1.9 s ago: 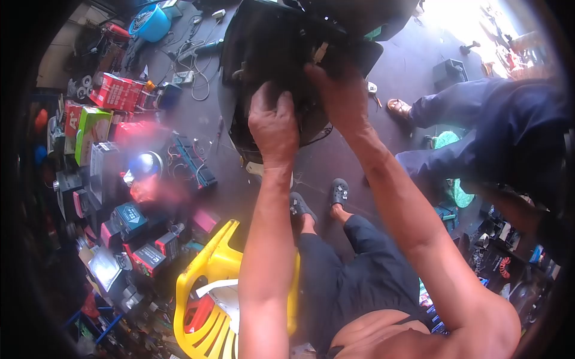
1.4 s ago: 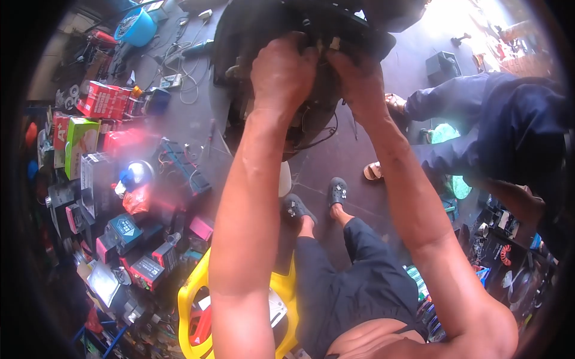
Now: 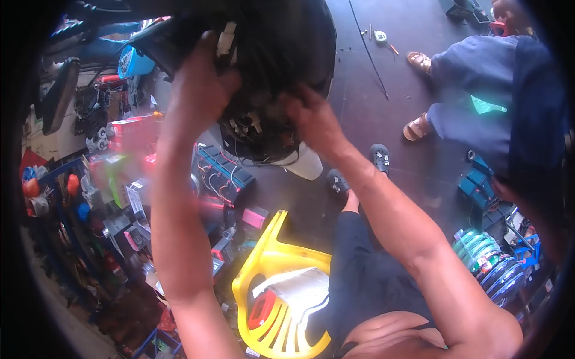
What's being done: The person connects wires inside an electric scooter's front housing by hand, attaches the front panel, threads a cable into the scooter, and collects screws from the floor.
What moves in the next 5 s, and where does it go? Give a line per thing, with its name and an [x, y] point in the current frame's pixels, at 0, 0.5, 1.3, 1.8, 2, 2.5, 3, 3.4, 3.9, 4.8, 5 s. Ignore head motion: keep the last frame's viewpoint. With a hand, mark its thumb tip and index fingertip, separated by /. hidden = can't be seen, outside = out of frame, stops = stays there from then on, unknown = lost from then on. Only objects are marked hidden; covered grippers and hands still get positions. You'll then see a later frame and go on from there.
black cable: [262, 76] [268, 65] hidden hidden hidden hidden [275, 86] [275, 86] [263, 86] [269, 78] [269, 82]
black scooter handlebar assembly: [162, 7] [162, 7] [162, 7] outside [232, 0] outside hidden hidden hidden hidden hidden
left hand: [227, 69]/[213, 33] [235, 72]/[228, 46] [248, 51]/[232, 43] [246, 57]/[230, 55] [235, 71]/[217, 55] [241, 71]/[210, 42] [237, 80]/[213, 51] [246, 89]/[219, 52] [255, 83]/[234, 47] [235, 60]/[236, 47] [240, 61]/[243, 48]
right hand: [282, 99]/[281, 93] [289, 85]/[296, 68] outside unknown

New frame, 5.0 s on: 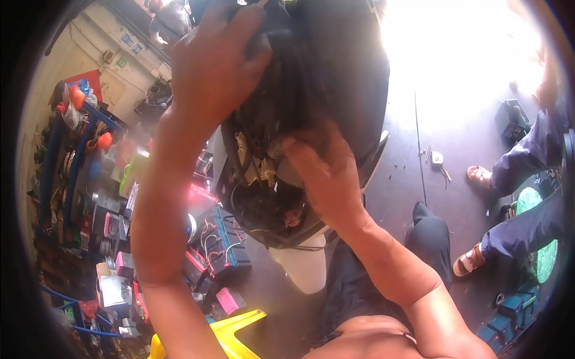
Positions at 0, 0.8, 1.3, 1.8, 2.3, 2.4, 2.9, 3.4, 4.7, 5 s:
black cable: [292, 108] [310, 129] [291, 126] [294, 140] [290, 123] [291, 123] [296, 125] [290, 117] [294, 112] [287, 94]
left hand: [260, 36]/[264, 14] [257, 58]/[280, 29] [259, 55]/[271, 24] [274, 150]/[287, 124] [284, 112]/[309, 86] [280, 108]/[306, 84] [287, 130]/[297, 113] [273, 141]/[277, 125] [263, 144]/[275, 130] [264, 146]/[272, 129]
right hand: [288, 146]/[310, 111] [307, 170]/[315, 143] [303, 151]/[300, 136] [281, 182]/[294, 143] [276, 186]/[292, 143] [276, 188]/[292, 143] [281, 191]/[297, 145] [293, 133]/[302, 105] [300, 120]/[308, 94] [290, 97]/[300, 81]

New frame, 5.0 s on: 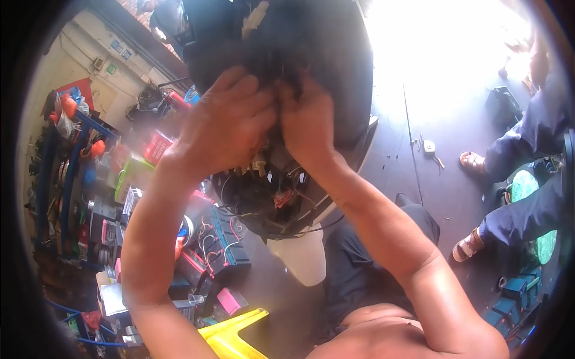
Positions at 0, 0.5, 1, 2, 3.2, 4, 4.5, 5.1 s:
black cable: [279, 81] [280, 83] [293, 106] [308, 126] [300, 109] [308, 133] [316, 124] [312, 108]
left hand: [258, 129]/[266, 113] [254, 132]/[268, 115] [269, 124]/[268, 115] [277, 109]/[283, 99] [273, 94]/[281, 85] [268, 112]/[280, 98] [284, 107]/[302, 101] [288, 109]/[297, 97]
right hand: [282, 83]/[290, 69] [283, 83]/[289, 71] [292, 123]/[300, 111] [320, 153]/[322, 141] [319, 165]/[324, 156] [327, 181]/[331, 174] [329, 175]/[333, 165] [319, 143]/[319, 118]

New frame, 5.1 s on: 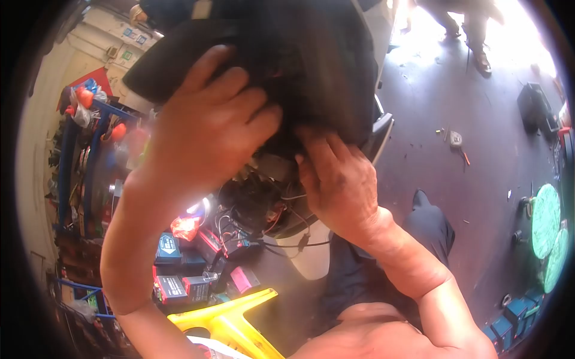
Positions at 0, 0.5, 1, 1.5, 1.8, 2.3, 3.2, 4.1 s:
black cable: [287, 121] [273, 106] [249, 128] [260, 115] [260, 139] [253, 146] [298, 145] [243, 143]
left hand: [252, 130]/[264, 112] [247, 148]/[260, 128] [209, 136]/[226, 122] [235, 84]/[242, 79] [212, 106]/[242, 117] [209, 30]/[221, 91] [195, 77]/[220, 102] [171, 130]/[222, 159]
right hand: [302, 160]/[301, 130] [262, 130]/[258, 114] [282, 153]/[285, 145] [284, 147]/[283, 128] [292, 158]/[292, 147] [320, 174]/[315, 164] [318, 186]/[324, 183] [323, 181]/[318, 172]

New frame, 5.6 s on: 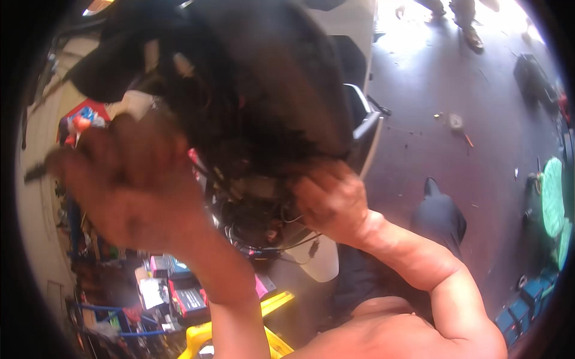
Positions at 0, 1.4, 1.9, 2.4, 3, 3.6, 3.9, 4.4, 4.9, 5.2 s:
black cable: [184, 157] [228, 134] [247, 120] [251, 130] [252, 130] [257, 132] [257, 131] [256, 130] [258, 150] hidden
left hand: [56, 158]/[108, 173] [241, 133]/[237, 122] [248, 114]/[240, 107] [258, 126]/[247, 121] [229, 119]/[221, 98] [244, 111]/[239, 101] [228, 81]/[220, 75] [249, 128]/[246, 120] [242, 132]/[241, 123] [239, 120]/[220, 102]
right hand: [306, 194]/[296, 185] [310, 192]/[297, 183] [304, 191]/[293, 181] [304, 185]/[294, 176] [302, 188]/[287, 180] [290, 190]/[274, 161] [274, 195]/[258, 167] [285, 204]/[269, 163] [291, 204]/[269, 165] [289, 204]/[273, 168]

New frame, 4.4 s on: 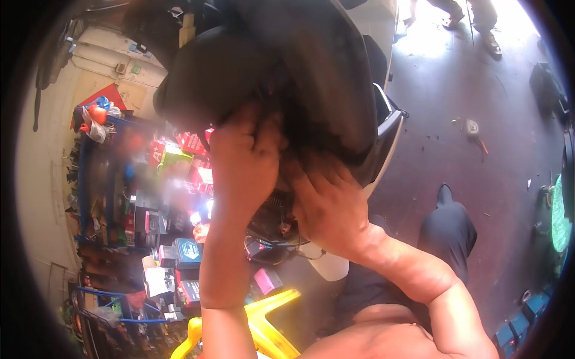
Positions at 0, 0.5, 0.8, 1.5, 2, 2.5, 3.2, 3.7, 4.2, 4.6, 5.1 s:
black cable: [279, 121] [279, 141] hidden hidden hidden hidden hidden hidden hidden hidden hidden
left hand: [272, 118]/[269, 111] [264, 123]/[263, 114] [261, 110]/[242, 92] [243, 79]/[227, 51] [230, 102]/[215, 82] [244, 85]/[228, 62] [243, 76]/[229, 48] [218, 81]/[213, 69] [224, 84]/[224, 78] [225, 88]/[230, 86] [256, 107]/[252, 110]
right hand: [304, 198]/[290, 155] [310, 198]/[290, 157] [307, 198]/[294, 160] [304, 197]/[293, 172] [302, 195]/[289, 171] [302, 193]/[291, 169] [304, 188]/[290, 167] [304, 191]/[295, 174] [306, 192]/[296, 172] [306, 190]/[298, 172] outside

